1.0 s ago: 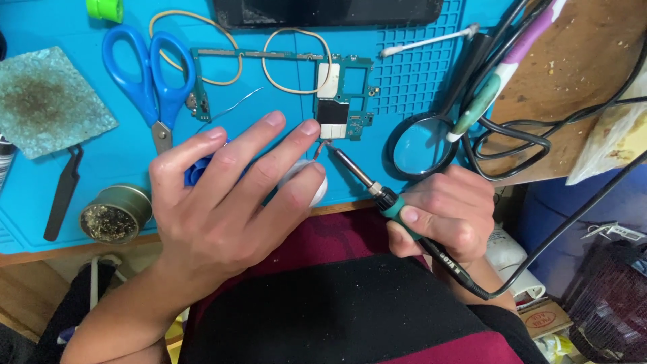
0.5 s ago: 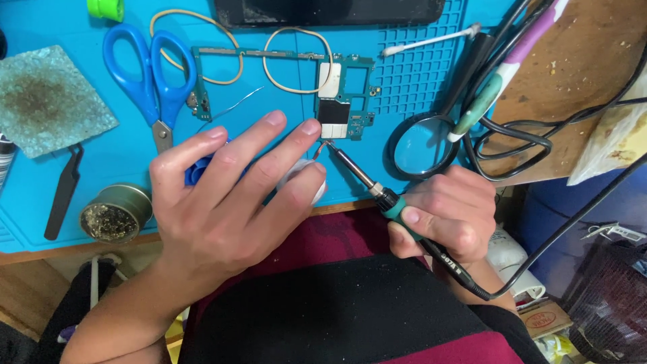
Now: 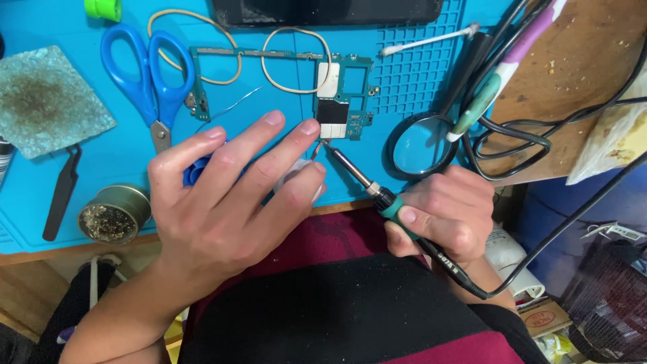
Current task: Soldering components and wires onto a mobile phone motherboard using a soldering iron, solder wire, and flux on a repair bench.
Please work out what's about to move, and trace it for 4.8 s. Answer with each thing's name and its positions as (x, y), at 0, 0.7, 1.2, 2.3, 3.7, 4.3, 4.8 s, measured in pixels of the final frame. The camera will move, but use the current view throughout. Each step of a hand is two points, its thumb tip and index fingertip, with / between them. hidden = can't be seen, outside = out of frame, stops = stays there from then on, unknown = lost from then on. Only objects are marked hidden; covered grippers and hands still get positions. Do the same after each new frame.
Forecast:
soldering iron with green and black handle: (389, 205) (392, 207) (389, 207) (474, 215) (490, 267) (429, 317) (398, 348)
white desoldering wick spool: (301, 182) (300, 181) (300, 180) (304, 204) (290, 209) stops
left hand: (306, 158)/(313, 178) (311, 158)/(315, 176) (314, 163)/(308, 181) (310, 206)/(320, 208) outside outside outside
right hand: (392, 227)/(411, 215) (394, 227)/(413, 217) (393, 229)/(411, 217) (486, 251)/(510, 228) (471, 319)/(469, 279) outside/(409, 339) outside

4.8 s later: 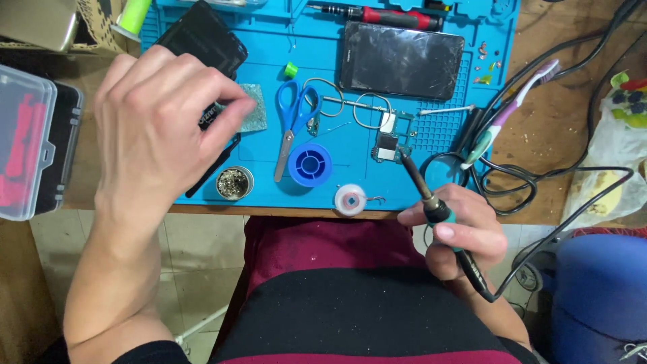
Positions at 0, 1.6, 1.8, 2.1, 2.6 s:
soldering iron with green and black handle: (438, 211) (466, 206) (476, 210) (498, 232) (516, 226)
yellow-green flux syringe: (133, 15) outside outside (276, 169) (415, 206)
left hand: (249, 92)/(234, 101) outside (132, 8)/outside (286, 179)/(269, 141) (432, 228)/(405, 188)
right hand: (441, 251)/(434, 226) (465, 247)/(445, 223) (471, 248)/(457, 228) (428, 256)/(482, 255) (433, 246)/(495, 255)

